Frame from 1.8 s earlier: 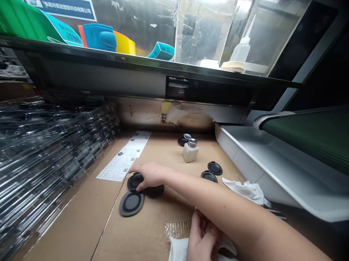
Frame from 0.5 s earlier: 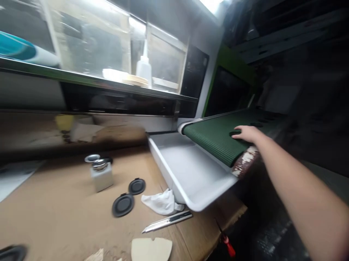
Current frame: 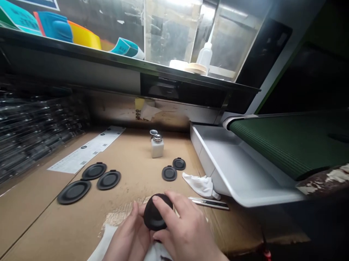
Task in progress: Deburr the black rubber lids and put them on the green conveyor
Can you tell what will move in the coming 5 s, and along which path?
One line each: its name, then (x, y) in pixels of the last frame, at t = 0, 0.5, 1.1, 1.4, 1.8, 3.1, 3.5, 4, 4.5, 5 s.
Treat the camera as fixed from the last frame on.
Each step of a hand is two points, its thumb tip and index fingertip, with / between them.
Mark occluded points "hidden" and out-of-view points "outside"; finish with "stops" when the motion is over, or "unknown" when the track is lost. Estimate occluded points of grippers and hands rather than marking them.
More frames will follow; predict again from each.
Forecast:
black rubber lid: (157, 212) (148, 217) (148, 214) (150, 215) (151, 215) (150, 215) (149, 215) (151, 215) (148, 217) (150, 218)
cream half-round sponge: (188, 215) (190, 219) (161, 210) (159, 246) (175, 210) (150, 237) (153, 214) (158, 206) (147, 200) (184, 204)
right hand: (159, 228)/(160, 196) (184, 221)/(178, 207) (163, 208)/(155, 206) (161, 229)/(151, 225) (175, 207)/(168, 200) (156, 234)/(149, 231) (153, 218)/(150, 209) (159, 217)/(157, 209) (148, 206)/(146, 201) (191, 207)/(187, 201)

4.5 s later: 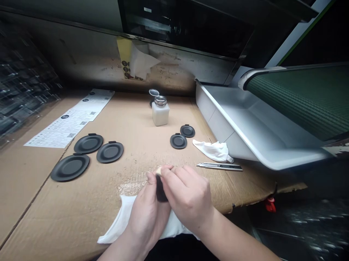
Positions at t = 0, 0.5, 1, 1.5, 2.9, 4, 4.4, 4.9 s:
black rubber lid: (162, 187) (165, 187) (166, 189) (165, 189) (165, 185) (156, 184) stops
cream half-round sponge: (160, 172) (203, 171) (205, 188) (210, 187) stops
metal utility knife: (220, 166) (220, 166) (220, 166) (220, 166) (220, 166) (163, 181) (160, 181) (159, 180)
crumpled white cloth: (213, 150) (213, 150) (213, 150) (201, 144) (197, 145) (206, 151) stops
left hand: (154, 170)/(169, 167) (148, 171)/(170, 166) (144, 173)/(171, 167) (146, 174)/(170, 168) (151, 172)/(166, 165) (147, 175)/(156, 164) stops
right hand: (162, 178)/(158, 172) (207, 172)/(203, 167) (206, 174)/(201, 168) (198, 139)/(198, 143) (199, 145)/(198, 146) (171, 184)/(162, 173) (169, 185)/(160, 174) (169, 185)/(160, 174)

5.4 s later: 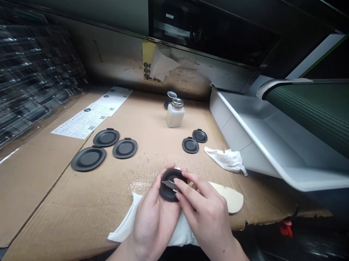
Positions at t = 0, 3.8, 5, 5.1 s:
black rubber lid: (172, 185) (185, 130) stops
black rubber lid: hidden (196, 199) (183, 188) (183, 188)
metal utility knife: (174, 187) (245, 176) stops
crumpled white cloth: (226, 159) (226, 159) (180, 167) (182, 167)
left hand: (164, 175)/(171, 166) (197, 199)/(188, 176) (173, 176)/(185, 179) (173, 175)/(188, 176)
right hand: (183, 191)/(175, 180) (219, 171)/(211, 162) (186, 168)/(188, 173) (186, 169)/(189, 174)

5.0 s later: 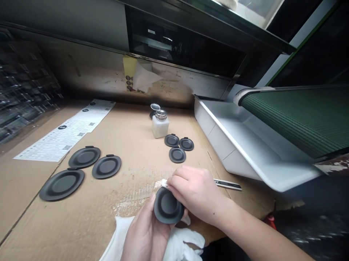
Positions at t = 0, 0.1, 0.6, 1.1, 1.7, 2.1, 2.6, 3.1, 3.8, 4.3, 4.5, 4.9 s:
black rubber lid: (168, 205) (169, 205) (171, 205) (171, 205) (168, 203) (166, 206) (179, 215) (183, 216) (185, 216) (185, 214) (184, 213) (172, 203)
metal utility knife: (225, 184) (225, 184) (225, 184) (225, 184) (225, 184) (208, 182) (229, 191) (228, 211) (232, 212) (218, 211) (228, 198) (210, 179)
crumpled white cloth: (165, 183) (167, 183) (170, 184) (167, 183) (195, 158) (212, 164) stops
left hand: (158, 193)/(171, 195) (159, 192)/(173, 192) (163, 193)/(175, 193) (164, 192)/(177, 191) (161, 194)/(171, 183) (152, 192)/(167, 184) (191, 229)/(176, 190) (198, 226)/(183, 193) (199, 224)/(186, 195) (197, 222)/(185, 194) (197, 221)/(184, 193) (159, 195)/(170, 185)
right hand: (171, 183)/(174, 187) (172, 184)/(175, 188) (173, 186)/(174, 188) (168, 185)/(176, 188) (199, 158)/(199, 161) (210, 182)/(205, 180) (227, 193)/(217, 186) (229, 218)/(213, 206) (231, 221)/(214, 210) (222, 212)/(210, 211) (221, 198)/(212, 196) (214, 184)/(206, 176)

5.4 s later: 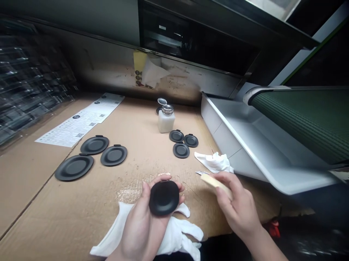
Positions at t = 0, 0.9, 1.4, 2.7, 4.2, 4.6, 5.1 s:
cream half-round sponge: (215, 184) (179, 208) (190, 195) (186, 203) (170, 211) (169, 210) (201, 190)
left hand: (148, 180)/(167, 177) (153, 179)/(170, 177) (155, 179)/(171, 177) (154, 179)/(169, 177) (160, 186)/(177, 183) (159, 183)/(177, 181) (150, 180)/(173, 178)
right hand: (217, 187)/(211, 177) (183, 207)/(175, 203) (198, 194)/(190, 187) (195, 205)/(186, 202) (180, 205)/(171, 210) (178, 204)/(170, 209) (198, 181)/(197, 171)

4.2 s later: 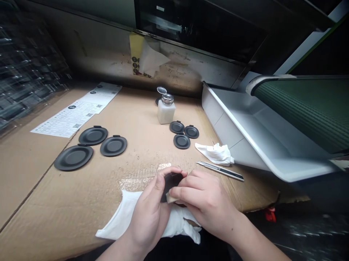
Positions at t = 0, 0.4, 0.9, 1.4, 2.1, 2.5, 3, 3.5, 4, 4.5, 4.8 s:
black rubber lid: (171, 185) (170, 185) (169, 186) (163, 184) (162, 187) (163, 189) (168, 185) (169, 186) (169, 180) (171, 185) (170, 186)
cream half-round sponge: (172, 198) (171, 196) (203, 176) (162, 172) (161, 170) (160, 171) (176, 182) (190, 177) (157, 186) (170, 206) (208, 176)
left hand: (161, 175)/(179, 172) (160, 172)/(178, 170) (151, 169)/(174, 167) (152, 168)/(171, 164) (152, 170)/(170, 164) (147, 170)/(172, 168) (148, 167)/(174, 165) stops
right hand: (182, 192)/(172, 197) (180, 192)/(172, 196) (200, 170)/(198, 160) (167, 180)/(162, 171) (167, 180)/(161, 172) (166, 183)/(158, 174) (185, 186)/(178, 179) (190, 185)/(184, 176) (166, 190)/(160, 180) (177, 218)/(168, 210) (211, 181)/(208, 174)

